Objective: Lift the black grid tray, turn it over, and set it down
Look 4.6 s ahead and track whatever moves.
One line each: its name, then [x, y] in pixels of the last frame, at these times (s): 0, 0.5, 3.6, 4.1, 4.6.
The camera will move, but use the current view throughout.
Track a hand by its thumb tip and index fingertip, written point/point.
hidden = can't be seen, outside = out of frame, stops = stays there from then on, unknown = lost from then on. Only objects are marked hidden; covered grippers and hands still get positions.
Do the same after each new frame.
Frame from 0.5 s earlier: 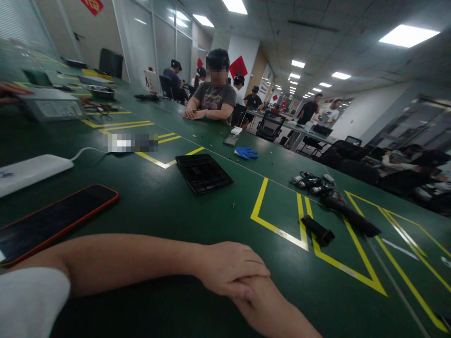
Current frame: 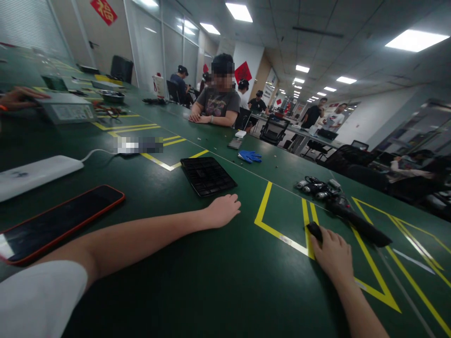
black grid tray: [208, 177] [208, 177] [266, 243] stops
left hand: [240, 212]/[237, 210] [215, 167]/[215, 171] [248, 228]/[248, 228] [245, 216]/[245, 216] [249, 240]/[250, 222]

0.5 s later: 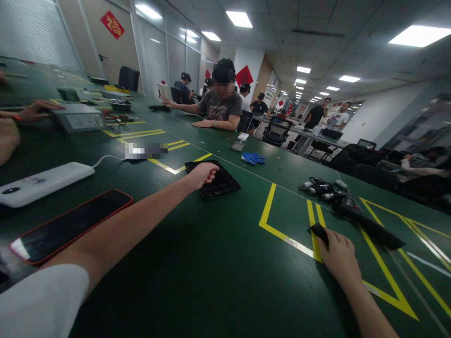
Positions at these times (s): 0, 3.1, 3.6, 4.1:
black grid tray: [214, 179] [271, 246] stops
left hand: [219, 170]/[219, 173] [253, 231]/[253, 230] [250, 218]/[249, 218] [254, 243]/[255, 225]

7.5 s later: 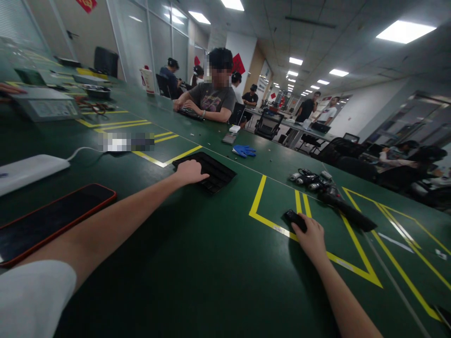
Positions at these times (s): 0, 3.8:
black grid tray: [206, 173] [253, 202]
black plastic stand post: [297, 222] [280, 229]
left hand: [209, 175]/[198, 171] [236, 205]/[234, 194]
right hand: [293, 223]/[297, 214] [272, 225]/[272, 212]

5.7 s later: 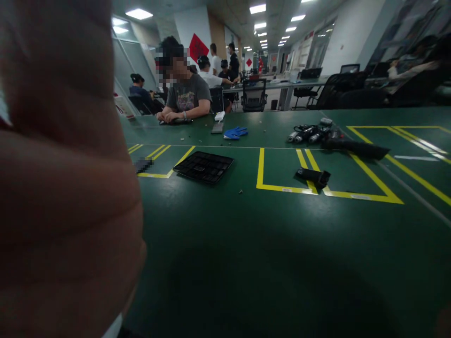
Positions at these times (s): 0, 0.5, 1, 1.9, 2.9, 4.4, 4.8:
black grid tray: [204, 166] [204, 166] [204, 166] [205, 168] [273, 202] [270, 199] [270, 199]

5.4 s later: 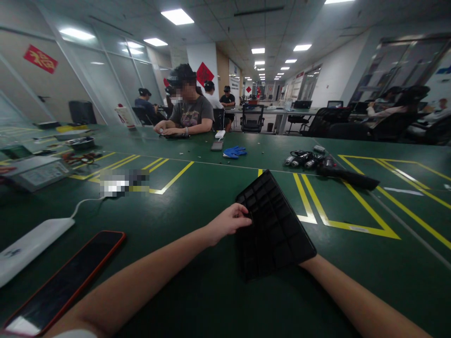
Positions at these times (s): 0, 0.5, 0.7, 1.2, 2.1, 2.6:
black grid tray: [272, 226] [232, 190] [202, 185] stops
black plastic stand post: hidden [289, 203] [303, 204] [308, 207] [308, 207] [305, 205]
left hand: [251, 222]/[247, 214] [223, 194]/[217, 188] [203, 188]/[193, 189] [235, 219]/[252, 210] [253, 227]/[258, 215] [236, 209]/[239, 211]
right hand: [267, 222]/[256, 215] [285, 209]/[284, 191] [300, 206]/[300, 196] [264, 238]/[260, 216] [280, 231]/[267, 218] [300, 206]/[303, 197]

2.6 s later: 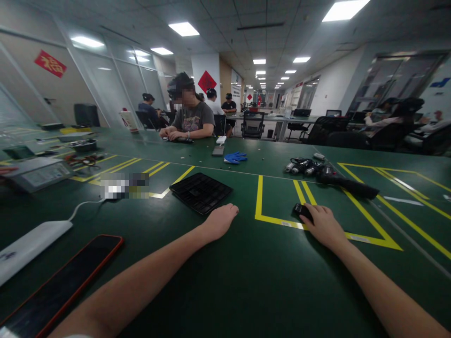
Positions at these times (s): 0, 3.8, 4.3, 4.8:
black grid tray: [202, 192] [273, 243] [275, 245] [259, 228]
left hand: [237, 216]/[239, 218] [250, 232]/[248, 236] [248, 227]/[245, 220] [244, 229]/[239, 208]

